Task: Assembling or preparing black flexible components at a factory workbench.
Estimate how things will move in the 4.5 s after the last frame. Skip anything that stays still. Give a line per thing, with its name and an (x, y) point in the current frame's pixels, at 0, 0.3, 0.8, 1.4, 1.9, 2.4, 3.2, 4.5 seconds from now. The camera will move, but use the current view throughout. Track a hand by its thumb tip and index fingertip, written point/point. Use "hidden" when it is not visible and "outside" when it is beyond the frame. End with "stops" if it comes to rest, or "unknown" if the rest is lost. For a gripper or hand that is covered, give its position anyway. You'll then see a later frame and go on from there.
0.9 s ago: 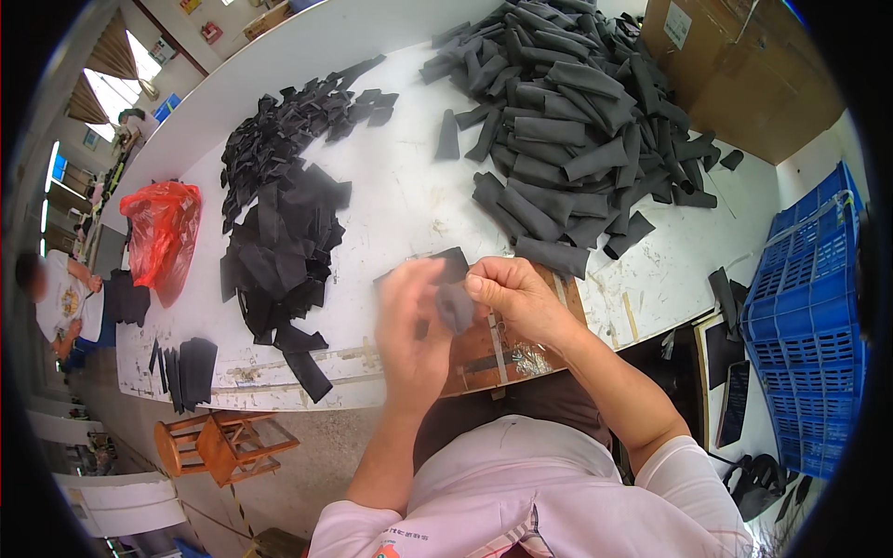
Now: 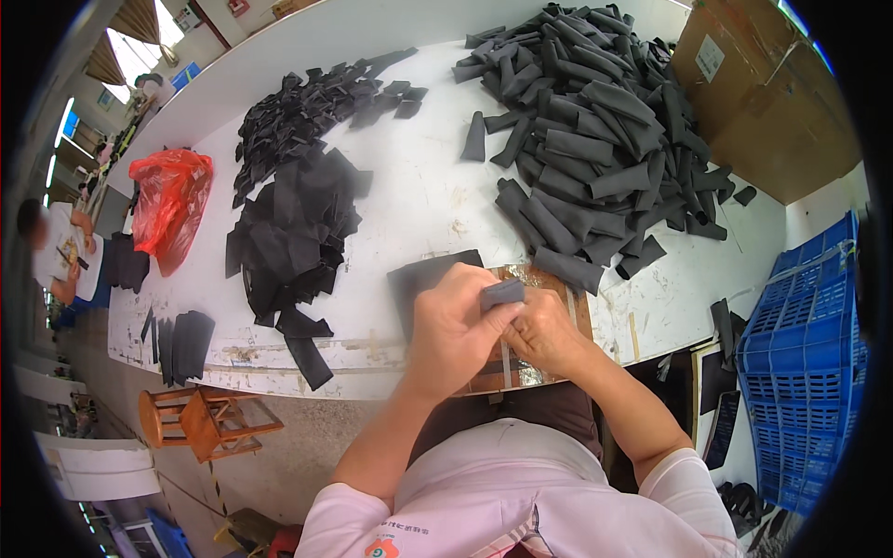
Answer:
dark gray fabric sleeve: (502, 293) (504, 298) (473, 313) hidden hidden hidden hidden hidden
dark gray fabric sleeve: (438, 271) (438, 271) (438, 271) (445, 274) (449, 265) (491, 379) (515, 379) (462, 367)
left hand: (518, 312)/(511, 306) (506, 305)/(502, 290) (431, 305)/(445, 300) (417, 274)/(396, 245) (433, 277)/(436, 271) (474, 378)/(478, 366) (478, 404)/(478, 396) (466, 403)/(458, 384)
right hand: (492, 326)/(497, 317) (489, 330)/(491, 311) (490, 334)/(506, 327) (596, 176)/(560, 193) (523, 370)/(515, 379) (496, 382)/(486, 374) (519, 377)/(510, 371) (486, 401)/(487, 400)

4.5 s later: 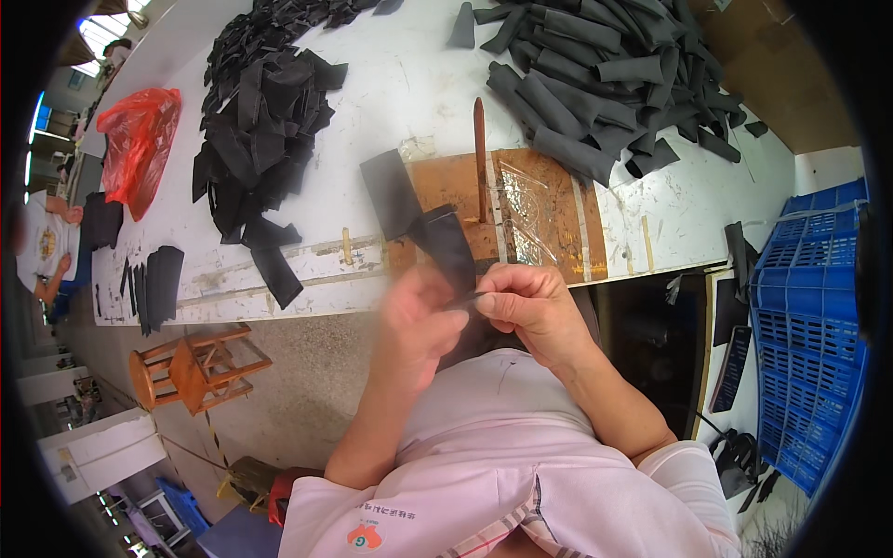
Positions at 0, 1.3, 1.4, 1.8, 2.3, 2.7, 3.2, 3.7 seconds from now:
dark gray fabric sleeve: (449, 254) (486, 224) (479, 197) (466, 159) (494, 180) (456, 157) (505, 155) (506, 164)
left hand: (456, 306)/(446, 281) (456, 222)/(455, 155) (435, 203)/(470, 85) (430, 159)/(465, 128) (462, 173)/(445, 134) (431, 166)/(443, 150) (525, 163)/(522, 167) (462, 138)/(477, 119)
right hand: (481, 302)/(482, 301) (508, 178)/(513, 200) (509, 108)/(512, 158) (485, 133)/(499, 173) (486, 146)/(485, 178) (481, 201)/(503, 176) (484, 194)/(488, 190) (484, 199)/(483, 177)

